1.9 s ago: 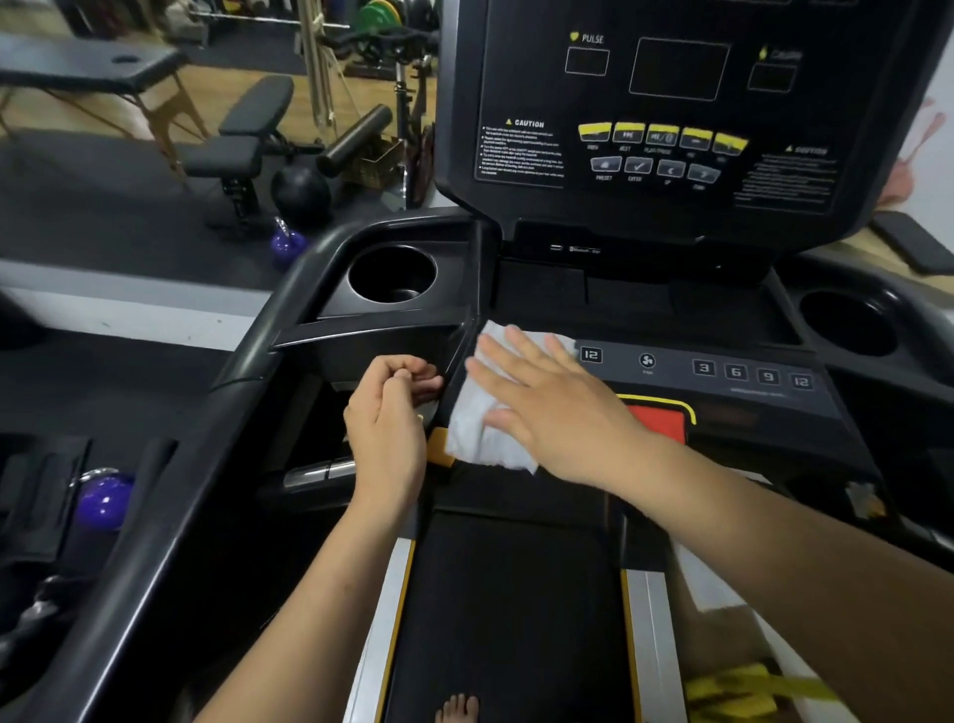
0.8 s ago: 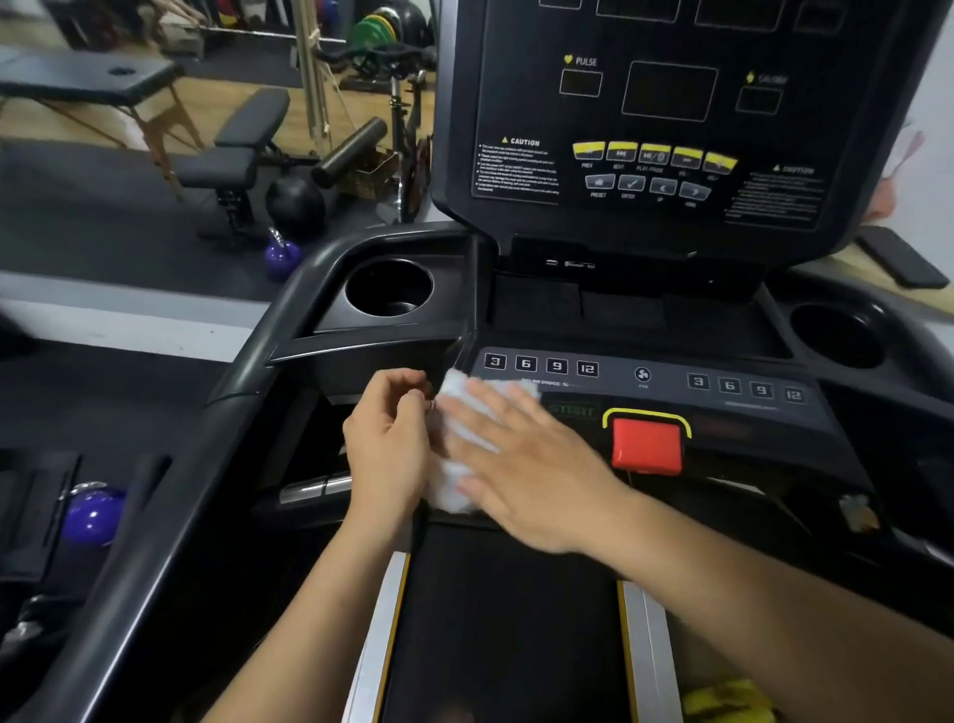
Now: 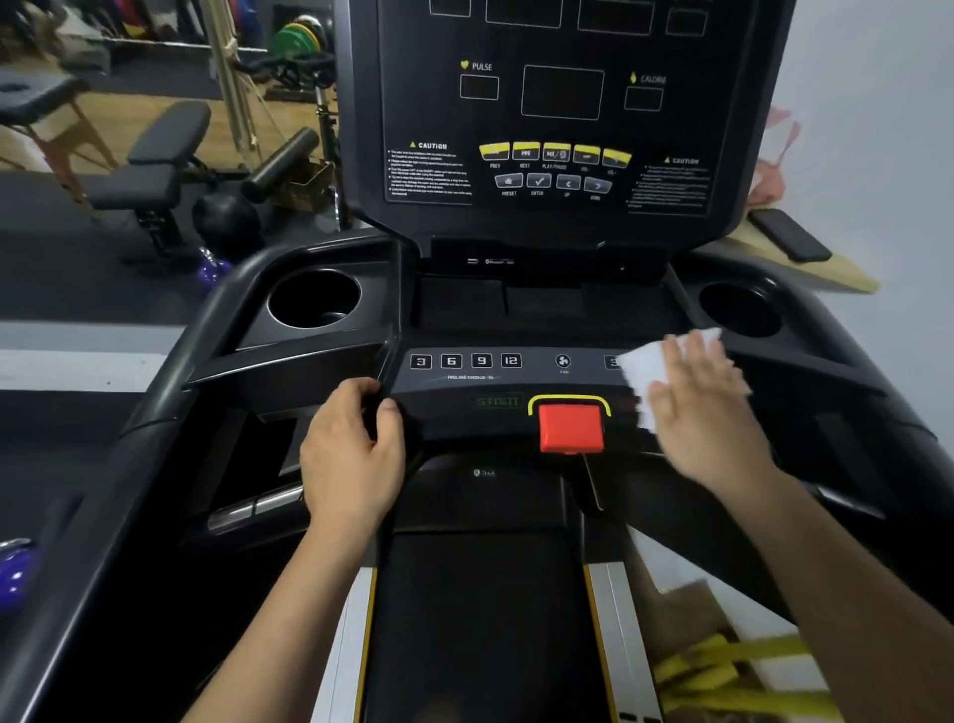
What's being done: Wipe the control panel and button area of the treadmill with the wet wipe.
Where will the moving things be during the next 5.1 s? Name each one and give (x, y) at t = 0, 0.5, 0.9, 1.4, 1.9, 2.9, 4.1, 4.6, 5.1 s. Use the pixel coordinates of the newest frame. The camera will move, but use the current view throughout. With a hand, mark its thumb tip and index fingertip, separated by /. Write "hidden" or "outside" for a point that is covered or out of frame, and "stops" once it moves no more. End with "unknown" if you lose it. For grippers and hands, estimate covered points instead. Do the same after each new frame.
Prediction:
white wet wipe: (666, 377) (460, 375) (622, 363) (729, 438) (624, 379) (622, 441) (657, 382) (441, 353) (403, 334)
left hand: (382, 400)/(375, 385) (383, 397)/(381, 388) (400, 404)/(385, 377) (590, 396)/(579, 352) (600, 374)/(591, 357) (583, 365)/(586, 345) (556, 361)/(545, 368) (383, 321)/(398, 314) (321, 369)/(338, 365)
right hand: (666, 381)/(680, 343) (427, 415)/(420, 356) (606, 368)/(620, 321) (735, 442)/(756, 407) (595, 453)/(608, 355) (621, 506)/(624, 401) (636, 377)/(641, 334) (403, 395)/(397, 331) (376, 352)/(385, 309)

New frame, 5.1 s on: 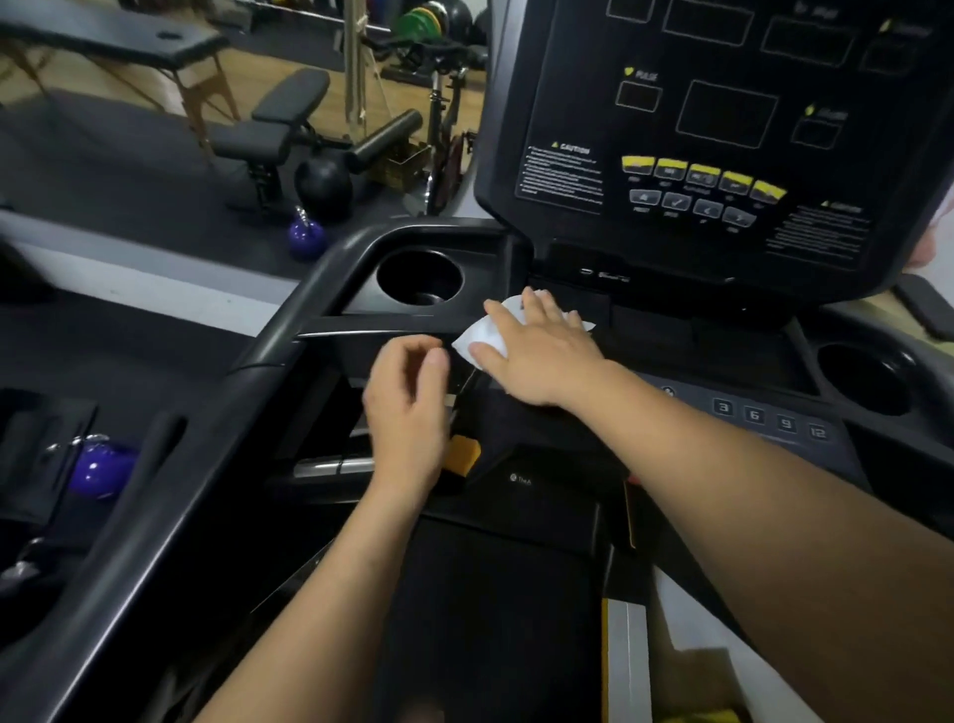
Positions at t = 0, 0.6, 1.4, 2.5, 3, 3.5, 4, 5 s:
white wet wipe: (504, 331) (491, 370) (726, 423) (806, 444) (851, 558) (712, 447) (679, 396) (724, 419)
left hand: (434, 350)/(448, 350) (425, 361)/(445, 373) (518, 418)/(523, 390) (672, 501)/(708, 432) (696, 497)/(720, 424) (659, 453)/(679, 401) (670, 493)/(667, 422) (618, 373)/(622, 377)
right hand: (476, 343)/(489, 302) (471, 399)/(461, 359) (704, 435)/(732, 383) (765, 465)/(805, 419) (890, 567)/(897, 530) (674, 479)/(671, 417) (675, 363)/(646, 347) (679, 439)/(700, 385)

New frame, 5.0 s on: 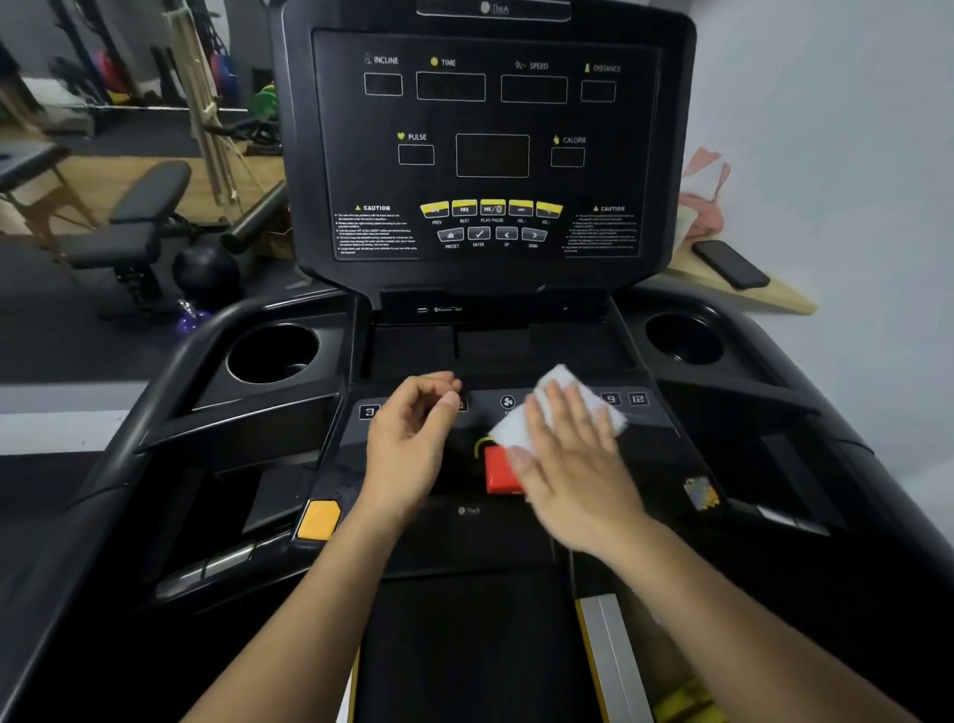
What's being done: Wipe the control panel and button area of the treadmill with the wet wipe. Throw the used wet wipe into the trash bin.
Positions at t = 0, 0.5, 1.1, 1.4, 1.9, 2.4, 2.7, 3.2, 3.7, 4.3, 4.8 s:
white wet wipe: (552, 413) (405, 412) (618, 450) (471, 431) (447, 458) (378, 437) (467, 405) (652, 462) (563, 468) (528, 457) (857, 702)
left hand: (451, 399)/(455, 401) (379, 412)/(390, 403) (418, 436)/(420, 419) (393, 420)/(411, 411) (318, 409)/(366, 403) (326, 415)/(370, 406) (332, 416)/(377, 410) (370, 417)/(402, 411) (503, 449)/(524, 431) (498, 428)/(498, 448) (822, 664)/(835, 659)
right hand: (515, 442)/(531, 387) (367, 505)/(343, 434) (622, 463)/(623, 419) (455, 453)/(441, 423) (470, 487)/(446, 432) (392, 494)/(371, 461) (499, 416)/(487, 406) (656, 477)/(659, 434) (571, 453)/(548, 434) (599, 421)/(529, 436) outside/(939, 702)

